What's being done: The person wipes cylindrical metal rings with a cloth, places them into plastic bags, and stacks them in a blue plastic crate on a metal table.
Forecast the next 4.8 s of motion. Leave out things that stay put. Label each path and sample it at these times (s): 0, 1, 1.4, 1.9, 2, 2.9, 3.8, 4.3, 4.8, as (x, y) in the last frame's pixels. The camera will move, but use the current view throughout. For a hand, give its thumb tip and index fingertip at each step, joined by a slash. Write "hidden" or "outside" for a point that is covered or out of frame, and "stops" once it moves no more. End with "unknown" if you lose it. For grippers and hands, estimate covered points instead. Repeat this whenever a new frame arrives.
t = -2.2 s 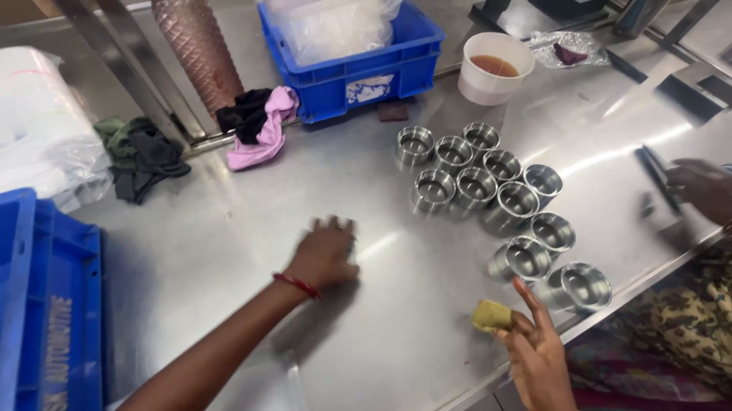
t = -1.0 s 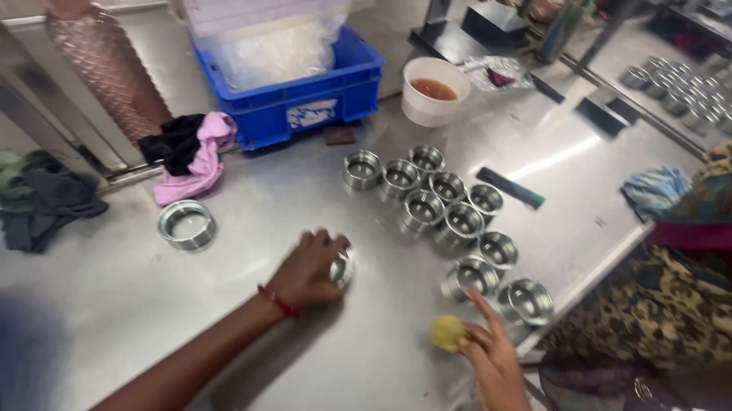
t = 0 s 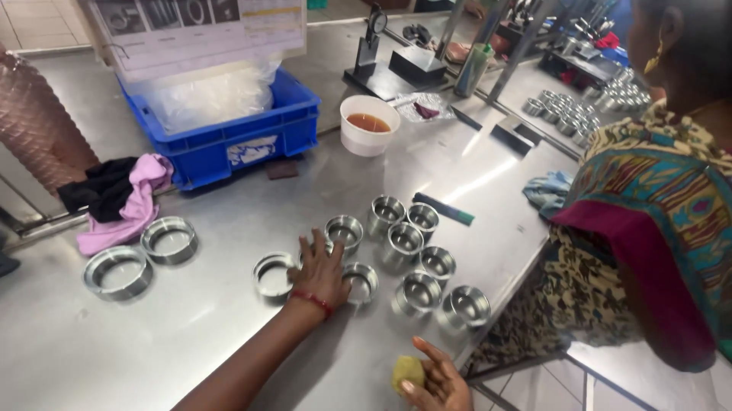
yellow sponge cloth: (407, 372) outside (410, 349) (329, 399) (316, 407) hidden (410, 337) (403, 345) (477, 347)
shiny metal ring: (276, 276) outside (188, 337) (117, 315) stops
shiny metal ring: (315, 255) (312, 322) (312, 322) (323, 410) outside (182, 280) stops
shiny metal ring: (357, 283) (337, 366) (337, 366) (337, 366) (337, 366) (373, 394) (225, 256) stops
shiny metal ring: (343, 234) (319, 288) (319, 288) (319, 288) (319, 288) (319, 288) (358, 306) (360, 342) (293, 288)
shiny metal ring: (419, 292) (419, 292) (419, 292) (419, 292) (419, 292) (419, 292) (419, 292) (419, 292) (439, 311)
left hand: (351, 288)/(341, 241) outside/(309, 376) (239, 345)/(238, 306) (335, 385)/(330, 376) outside/(327, 375) (392, 373)/(378, 364) (377, 323)/(363, 292) (347, 372)/(365, 315) (454, 335)/(437, 285)
right hand: (404, 380)/(418, 345) outside/(330, 348) (416, 363)/(427, 316) outside/(341, 348) outside/(336, 346) (403, 400)/(393, 340) (418, 347)/(428, 303) (423, 349)/(424, 305) (481, 360)/(498, 322)

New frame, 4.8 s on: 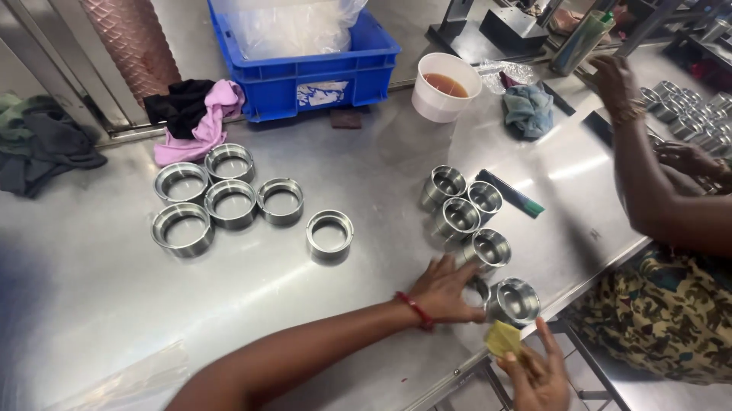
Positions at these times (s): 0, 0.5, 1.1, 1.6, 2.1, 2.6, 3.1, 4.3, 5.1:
yellow sponge cloth: (502, 339) (433, 301) (452, 86) (464, 63) (572, 131) (501, 335) (499, 333) (464, 322) (382, 341)
shiny metal ring: (329, 235) (329, 235) (277, 250) (247, 252) (212, 255) (172, 259) stops
shiny metal ring: (472, 293) (436, 300) (310, 204) (272, 207) (232, 210) (231, 219) stops
shiny metal ring: (445, 185) (445, 185) (445, 185) (445, 185) (445, 185) (444, 185) (389, 227) (308, 219) (295, 168)
shiny metal ring: (457, 218) (457, 218) (457, 218) (457, 218) (457, 218) (462, 227) (430, 263) (393, 296) (384, 341)
shiny metal ring: (483, 199) (483, 199) (483, 199) (483, 199) (483, 199) (483, 203) (444, 228) (414, 249) (414, 249)
left hand: (482, 321)/(475, 267) (431, 326)/(438, 273) (335, 227)/(322, 195) (269, 245)/(263, 208) (246, 244)/(254, 201) (467, 239)/(482, 210) (455, 280)/(441, 231) (337, 281)/(351, 228) (392, 374)/(390, 311)
right hand: (504, 352)/(532, 320) (466, 309)/(468, 269) (458, 88)/(465, 67) (469, 69)/(469, 51) (572, 131)/(575, 125) (511, 328)/(513, 315) (504, 332)/(508, 316) (486, 340)/(495, 300) (421, 344)/(420, 297)

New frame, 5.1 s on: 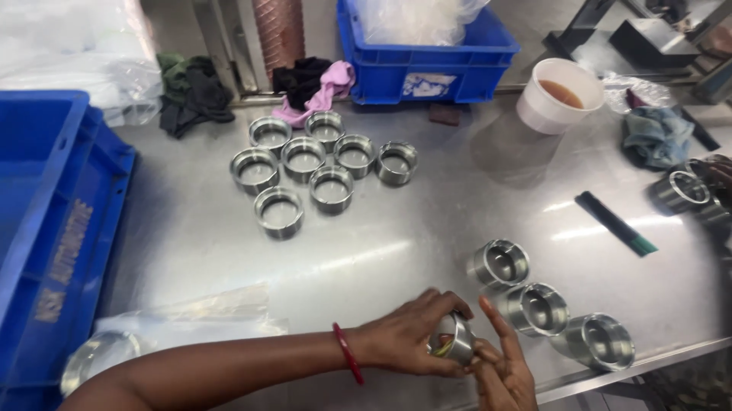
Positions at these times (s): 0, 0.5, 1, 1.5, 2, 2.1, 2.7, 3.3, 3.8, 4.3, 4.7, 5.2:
yellow sponge cloth: (443, 346) (550, 391) (461, 365) (576, 396) (512, 369) (514, 384) outside (511, 384) (538, 373) (564, 404) (545, 368) (467, 240)
shiny metal ring: (453, 340) (400, 198) (400, 198) (400, 198) (400, 198) (400, 198) (400, 198) (400, 198) (400, 198) (400, 198) (371, 190) (371, 178)
shiny metal ring: (501, 263) (509, 280) (466, 373) (416, 244) (416, 244) (416, 244) (416, 244) (416, 244) (416, 244) (416, 244) (385, 222) (388, 218)
shiny metal ring: (536, 309) (536, 309) (536, 309) (536, 309) (520, 378) (522, 381) (463, 228) (463, 228) (463, 228) (438, 206) (399, 161) (396, 148)
shiny metal ring: (600, 341) (600, 341) (600, 341) (600, 341) (600, 341) (600, 341) (611, 347) (534, 384) (438, 321) (481, 241) (426, 198) (413, 186)
left hand: (457, 372)/(463, 314) (504, 320)/(522, 281) (470, 404)/(484, 333) (495, 311)/(517, 265) (539, 386)/(521, 352) outside/(537, 348) (562, 364)/(625, 347) outside/(554, 353) (430, 352)/(458, 311) (491, 262)/(486, 219) (435, 209)/(428, 179) (318, 210)/(331, 204)
right hand: (483, 360)/(491, 314) (553, 383)/(552, 369) (492, 374)/(505, 317) (571, 406)/(612, 385) (545, 401)/(567, 347) (546, 402)/(563, 344) outside outside/(568, 350) (557, 389)/(572, 348) outside/(572, 397) (565, 384)/(579, 348) (482, 241)/(477, 213)

